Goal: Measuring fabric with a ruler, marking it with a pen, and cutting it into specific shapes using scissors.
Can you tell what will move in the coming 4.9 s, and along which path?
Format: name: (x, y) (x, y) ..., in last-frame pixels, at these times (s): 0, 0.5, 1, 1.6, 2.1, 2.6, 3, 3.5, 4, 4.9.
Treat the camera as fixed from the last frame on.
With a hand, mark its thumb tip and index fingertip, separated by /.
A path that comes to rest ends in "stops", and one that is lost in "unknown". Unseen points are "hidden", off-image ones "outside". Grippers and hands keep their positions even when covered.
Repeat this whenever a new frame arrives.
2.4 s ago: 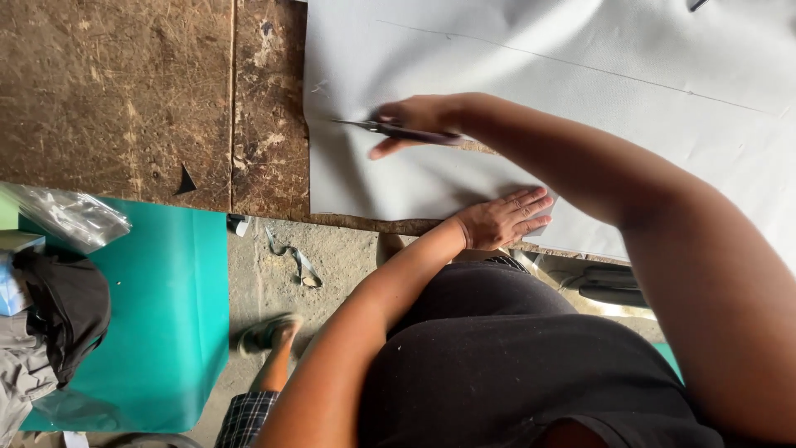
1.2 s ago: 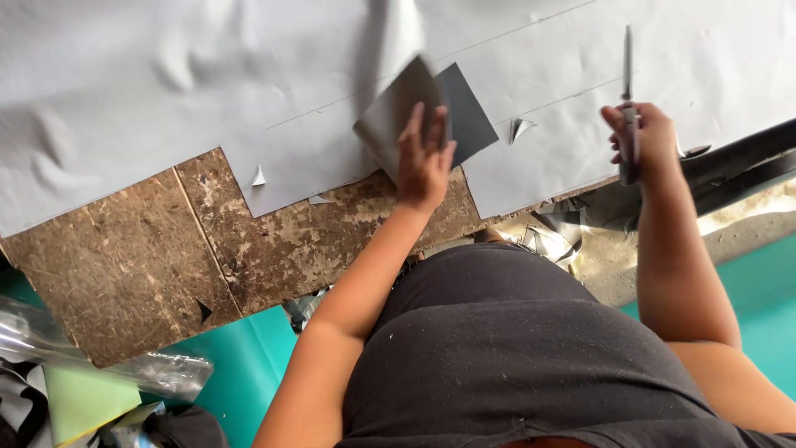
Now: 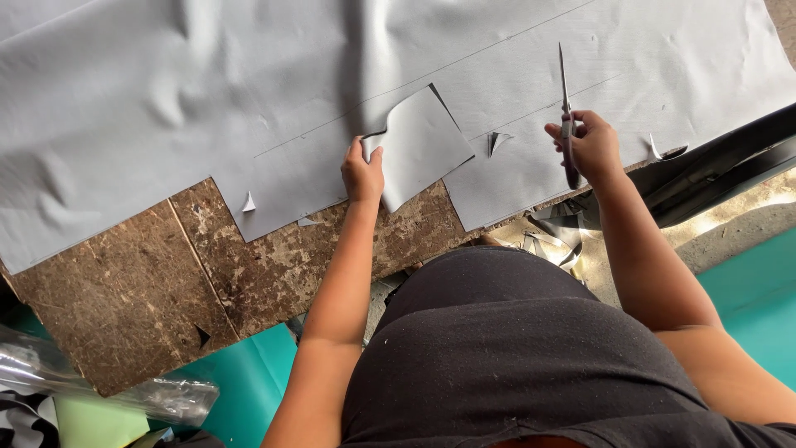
scissors with maroon handles: (567, 122) (546, 103) (564, 111) (574, 141) (530, 197) (517, 200) (505, 215) (462, 207) (447, 229) (433, 207)
gray and black fabric strip: (417, 144) (448, 168) (454, 168) (483, 178) (465, 153) (463, 164) (433, 173) (382, 198) (244, 41) (237, 43)
left hand: (380, 150)/(362, 139) (402, 161)/(389, 158) (405, 165)/(394, 150) (468, 162)/(465, 155) (459, 140)/(432, 120) (456, 146)/(433, 123) (424, 152)/(413, 122) (375, 173)/(365, 130) (304, 105)/(243, 77) (385, 174)/(396, 154)
right hand: (542, 127)/(563, 120) (511, 132)/(528, 99) (520, 143)/(540, 114) (516, 163)/(547, 134) (510, 200)/(505, 175) (494, 209)/(495, 205) (482, 231)/(490, 211) (433, 230)/(449, 196) (426, 223)/(442, 241) (409, 201)/(422, 209)

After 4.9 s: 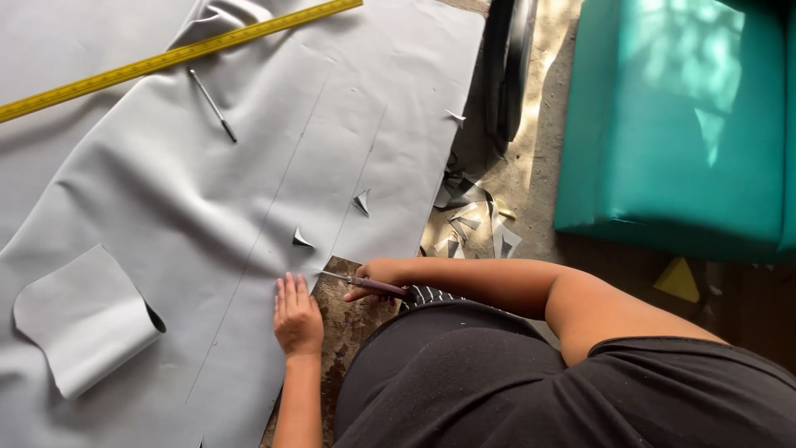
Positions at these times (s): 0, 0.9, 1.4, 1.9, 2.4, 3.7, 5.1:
scissors with maroon handles: (363, 284) (361, 279) (356, 275) (335, 270) (308, 251) (261, 226) (249, 346)
gray and black fabric strip: hidden hidden hidden hidden hidden (258, 367) (270, 401)
left hand: (307, 295)/(300, 275) (320, 289)/(316, 282) (322, 278)/(320, 272) (320, 279)/(320, 276) (321, 285)/(322, 286) (295, 266)/(278, 259) (326, 286)/(305, 281)
right hand: (342, 299)/(358, 292) (341, 289)/(358, 286) (340, 289)/(357, 287) (316, 281)/(335, 282) (288, 264)/(306, 259) (274, 249)/(275, 234) (259, 377)/(259, 350)

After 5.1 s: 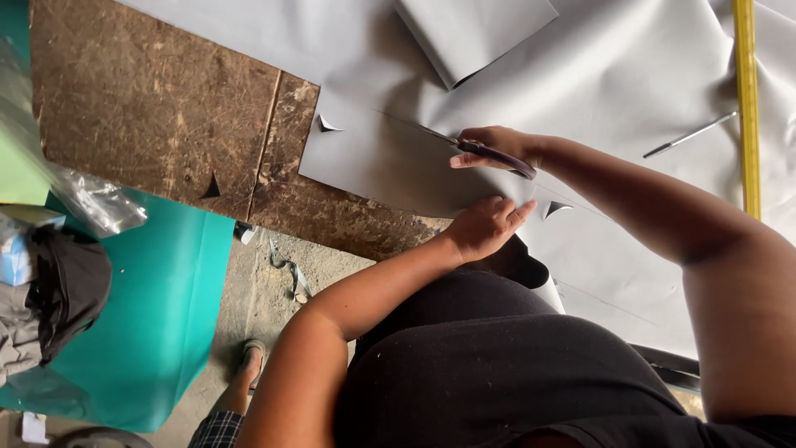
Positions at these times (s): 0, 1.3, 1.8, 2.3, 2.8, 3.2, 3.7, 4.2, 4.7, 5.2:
scissors with maroon handles: (473, 148) (643, 169) (581, 233) (545, 241) (553, 261) (561, 263) (648, 266) (678, 285) (670, 302) (672, 347)
gray and black fabric strip: (404, 164) (370, 143) (475, 213) (361, 168) (412, 166) (429, 173) (512, 255) (536, 267) (549, 290) (583, 314)
left hand: (520, 220)/(532, 202) (264, 189)/(261, 185) (402, 241)/(395, 227) (259, 178)/(252, 155) (380, 170)/(351, 147) (397, 169)/(391, 147) (472, 242)/(459, 220) (493, 249)/(487, 217) (548, 247)/(557, 233) (583, 310)/(579, 277)
right hand: (448, 164)/(457, 152) (631, 160)/(618, 166) (571, 226)/(565, 228) (528, 241)/(530, 241) (531, 261)/(541, 253) (538, 267)/(552, 252) (592, 263)/(628, 245) (622, 277)/(662, 261) (604, 294)/(648, 275) (621, 324)/(664, 321)

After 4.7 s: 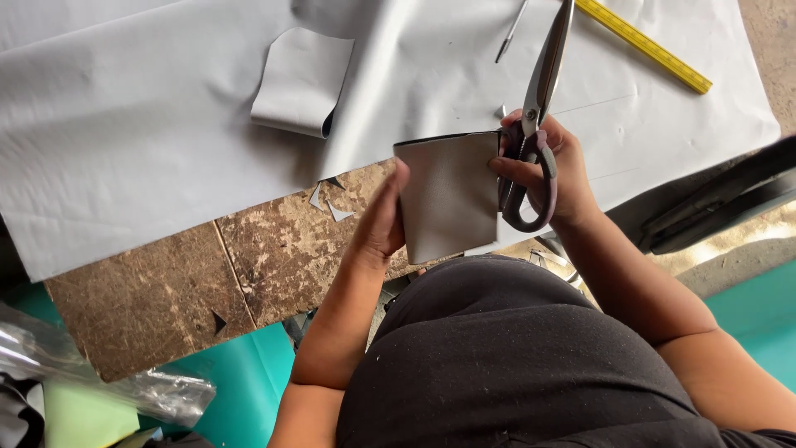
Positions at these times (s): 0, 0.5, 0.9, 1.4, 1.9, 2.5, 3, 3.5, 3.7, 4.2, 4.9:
scissors with maroon handles: (534, 131) (580, 162) (534, 222) (525, 233) (515, 224) (518, 208) (771, 76) (747, 61) (745, 56) outside hidden
gray and black fabric strip: (448, 195) (518, 190) (569, 192) (520, 199) (444, 213) (574, 97) (540, 6) outside stops
large gray fabric sheet: (379, 81) (379, 81) (379, 81) (379, 81) (379, 81) (379, 81) (379, 81) (442, 63) (445, 59) (466, 59) (451, 81)
left hand: (408, 166)/(428, 153) (492, 190)/(470, 170) (498, 181)/(471, 165) (465, 181)/(444, 157) (439, 198)/(430, 159) (443, 182)/(443, 143) (445, 126)/(439, 94) (428, 166)/(384, 160) (421, 166)/(379, 160) (439, 142)/(402, 128) (468, 157)/(428, 154)
right hand: (487, 166)/(504, 127) (526, 177)/(559, 149) (511, 226)/(519, 204) (498, 244)/(509, 224) (484, 242)/(498, 216) (513, 206)/(514, 198) (746, 81)/(779, 69) (730, 71)/(753, 58) (742, 66)/(745, 54) (786, 10)/outside unknown

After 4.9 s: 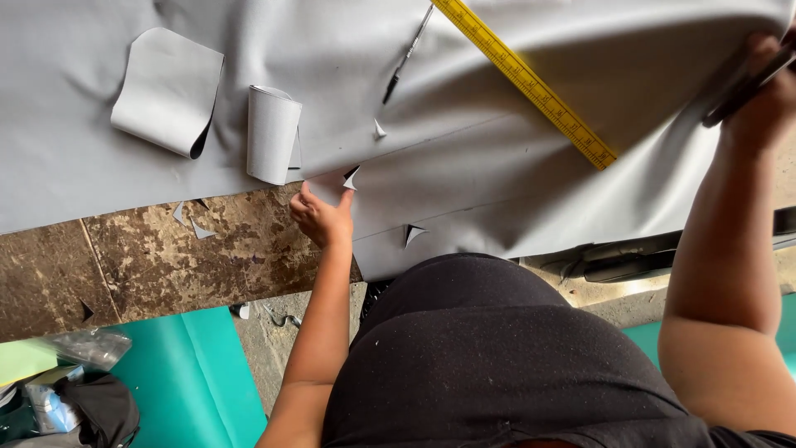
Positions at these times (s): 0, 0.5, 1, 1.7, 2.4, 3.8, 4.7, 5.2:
scissors with maroon handles: hidden hidden (637, 71) (605, 144) (493, 259) (509, 188) (502, 158) (467, 170)
large gray fabric sheet: (348, 106) (361, 103) (347, 88) (312, 105) stops
left hand: (349, 194)/(305, 186) (328, 158)/(318, 169) (232, 61)/(203, 41) (397, 202)/(405, 189) (477, 209)/(482, 204) (457, 191)/(456, 172) (474, 201)/(477, 176) (474, 215)/(476, 192)

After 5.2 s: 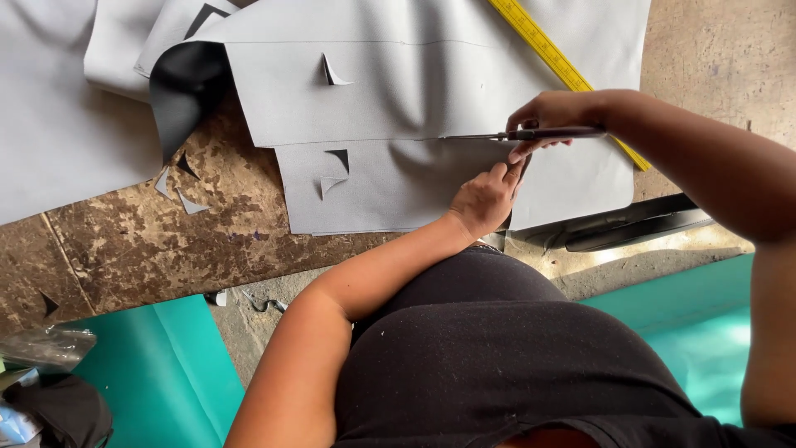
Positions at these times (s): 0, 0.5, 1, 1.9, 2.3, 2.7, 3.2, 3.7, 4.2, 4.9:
scissors with maroon handles: (522, 134) (479, 147) (427, 159) (347, 173) (471, 164) (594, 154) (577, 143) (548, 143) (546, 158) (525, 146)
gray and black fabric strip: (392, 187) (392, 189) (385, 200) (397, 241) (481, 133) (354, 146) (410, 83) (322, 134) (370, 114) (381, 149)
left hand: (519, 184)/(522, 160) (527, 203)/(534, 174) (528, 216)/(541, 190) (546, 301)/(560, 283) (331, 124)/(333, 122) (254, 157)/(223, 154) (282, 140)/(268, 114) (252, 174)/(237, 163) (325, 128)/(293, 124) (351, 161)/(338, 136)
right hand: (513, 163)/(506, 139) (455, 176)/(459, 149) (407, 187)/(416, 163) (328, 199)/(333, 177) (771, 90)/(721, 79) (578, 150)/(577, 151) (563, 132)/(566, 142) (526, 138)/(544, 139) (521, 156)/(540, 156) (497, 148)/(516, 137)

